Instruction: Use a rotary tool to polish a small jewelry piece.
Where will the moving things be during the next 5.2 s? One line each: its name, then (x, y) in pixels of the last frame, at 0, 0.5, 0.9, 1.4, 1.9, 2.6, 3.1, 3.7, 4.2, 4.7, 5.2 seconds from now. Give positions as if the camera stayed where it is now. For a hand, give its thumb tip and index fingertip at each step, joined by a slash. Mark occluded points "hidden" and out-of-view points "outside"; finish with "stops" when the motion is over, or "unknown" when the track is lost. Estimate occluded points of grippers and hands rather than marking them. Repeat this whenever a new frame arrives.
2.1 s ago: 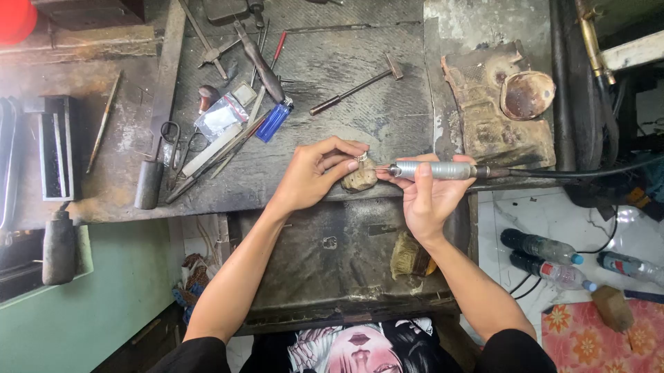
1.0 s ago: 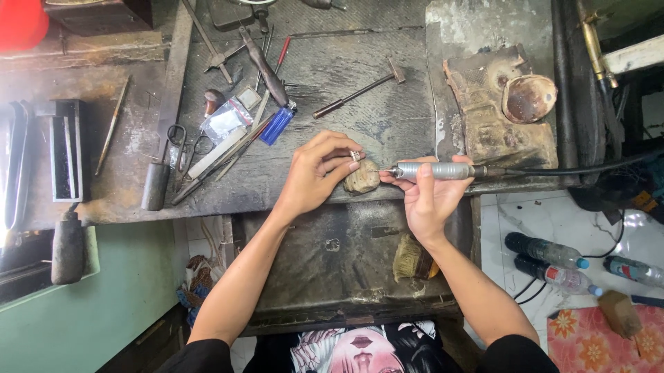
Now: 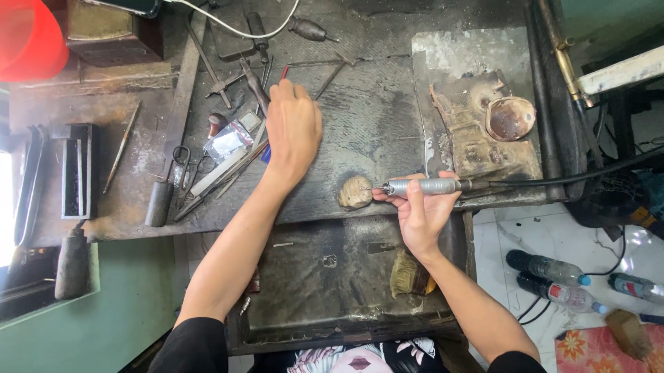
silver rotary tool handpiece: (423, 186) (428, 188) (432, 190) (430, 190) (427, 191) (423, 195) (421, 199) (418, 199) (417, 199) stops
small silver jewelry piece: (353, 172) (355, 171) (359, 180) (360, 179) (359, 183) (358, 177) (360, 181) (360, 181) stops
small metal hammer: (324, 86) (318, 101) stops
left hand: (314, 109)/(303, 103) (363, 176)/(365, 158) (364, 189)/(357, 177) (360, 187)/(363, 172) (360, 191)/(362, 177) (357, 183)/(360, 171) (354, 183)/(358, 177) (354, 185)/(357, 179) (354, 185)/(356, 181) stops
right hand: (415, 182)/(440, 171) (421, 183)/(444, 172) (429, 184)/(451, 177) (422, 185)/(451, 179) (416, 185)/(449, 178) (413, 193)/(447, 185) (404, 192)/(443, 188) (400, 194)/(440, 189) (400, 193)/(438, 189) (394, 192)/(439, 190) (391, 193)/(441, 191)

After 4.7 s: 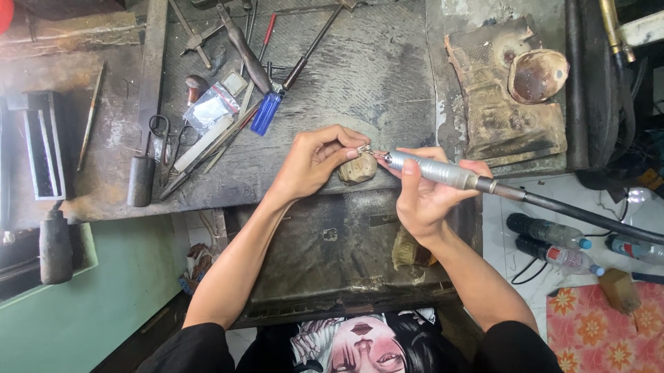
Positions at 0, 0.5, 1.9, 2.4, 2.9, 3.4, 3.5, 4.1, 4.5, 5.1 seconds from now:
silver rotary tool handpiece: (432, 169) (428, 173) (428, 170) (432, 169) (431, 173) (430, 171) (429, 171) (430, 169) (428, 168) (445, 174)
right hand: (405, 159)/(458, 158) (401, 161)/(462, 159) (409, 157)/(466, 156) (406, 162)/(448, 158) (413, 162)/(475, 158) (415, 159)/(468, 154) (414, 159)/(464, 155) (406, 158)/(466, 152) (406, 158)/(460, 151) (426, 162)/(490, 158)

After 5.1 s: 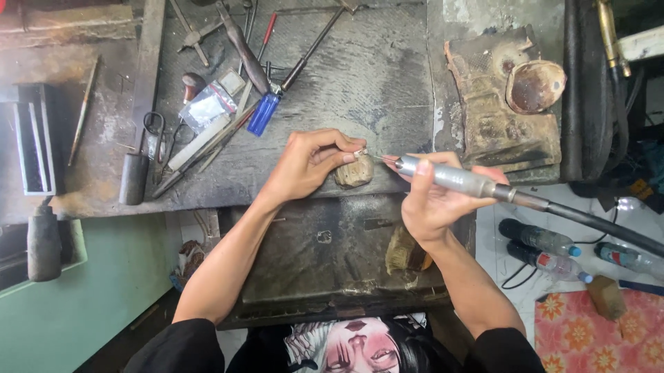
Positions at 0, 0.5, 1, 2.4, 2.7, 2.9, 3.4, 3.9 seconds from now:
silver rotary tool handpiece: (444, 176) (428, 172) (426, 170) (428, 161) (427, 162) (427, 162) (454, 176) (443, 182)
right hand: (425, 163)/(489, 161) (408, 159)/(472, 154) (404, 158)/(455, 154) (400, 156)/(457, 143) (400, 157)/(459, 144) (402, 156)/(457, 145) (436, 165)/(488, 162) (428, 177)/(474, 176)

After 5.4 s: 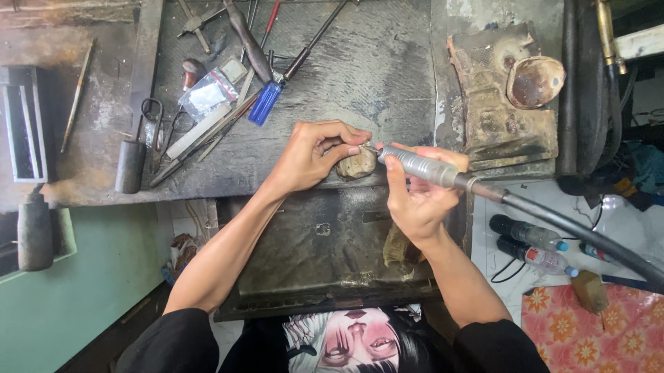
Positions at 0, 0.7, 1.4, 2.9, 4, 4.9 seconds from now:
silver rotary tool handpiece: (423, 167) (420, 168) (449, 174) (430, 170) (419, 167) (418, 168)
small silver jewelry piece: (365, 145) (366, 144) (354, 136) (363, 141) stops
left hand: (360, 150)/(359, 146) (358, 148)/(359, 144) (352, 145)/(354, 124) (357, 145)/(357, 141) stops
right hand: (384, 155)/(417, 150) (377, 155)/(410, 153) (424, 162)/(454, 157) (408, 163)/(440, 163) (390, 162)/(410, 156) (387, 162)/(407, 158)

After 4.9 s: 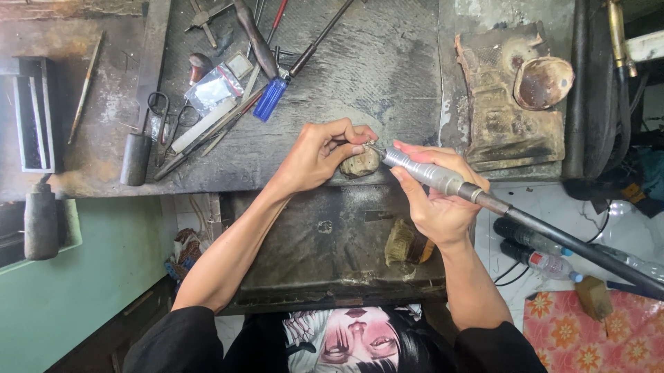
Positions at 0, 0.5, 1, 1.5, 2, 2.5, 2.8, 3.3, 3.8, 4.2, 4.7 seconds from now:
silver rotary tool handpiece: (423, 171) (425, 170) (450, 178) (452, 179) (451, 177) (459, 177) (468, 171) (469, 164) (445, 166) (439, 165) (433, 165)
small silver jewelry piece: (369, 144) (370, 142) (364, 141) (360, 137) (357, 138) (352, 130) (350, 129) (361, 135) (369, 142) stops
left hand: (362, 148)/(359, 146) (362, 147)/(362, 144) (358, 145)/(362, 130) (357, 146)/(356, 124) (358, 146)/(361, 121) (347, 133)/(353, 114) (342, 127)/(352, 115) (354, 139)/(366, 122) (360, 144)/(365, 139) (362, 146)/(364, 142) (361, 146)/(361, 144)
right hand: (392, 164)/(412, 161) (396, 165)/(413, 158) (423, 168)/(445, 168) (424, 168)/(447, 167) (426, 167)/(448, 166) (431, 168)/(457, 165) (444, 163)/(475, 159) (458, 158)/(506, 148) (425, 157)/(470, 156) (418, 155)/(461, 159) (404, 157)/(429, 154)

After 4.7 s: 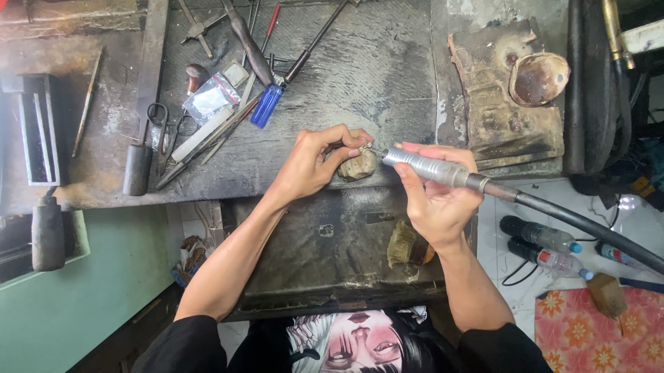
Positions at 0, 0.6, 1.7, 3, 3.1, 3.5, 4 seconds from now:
silver rotary tool handpiece: (426, 167) (429, 166) (445, 174) (440, 176) (440, 176) (443, 174) (465, 164)
small silver jewelry piece: (366, 146) (368, 146) (359, 144) (349, 131) (349, 131) (346, 129) (350, 132)
left hand: (356, 150)/(356, 149) (358, 151)/(357, 151) (353, 147)/(360, 126) (341, 134)/(350, 117) (340, 132)/(350, 117) (337, 129)/(350, 118) (344, 138)/(352, 116)
right hand: (397, 160)/(422, 156) (399, 159)/(422, 154) (416, 169)/(442, 164) (410, 169)/(437, 166) (410, 169)/(437, 166) (415, 169)/(443, 166) (456, 160)/(504, 147)

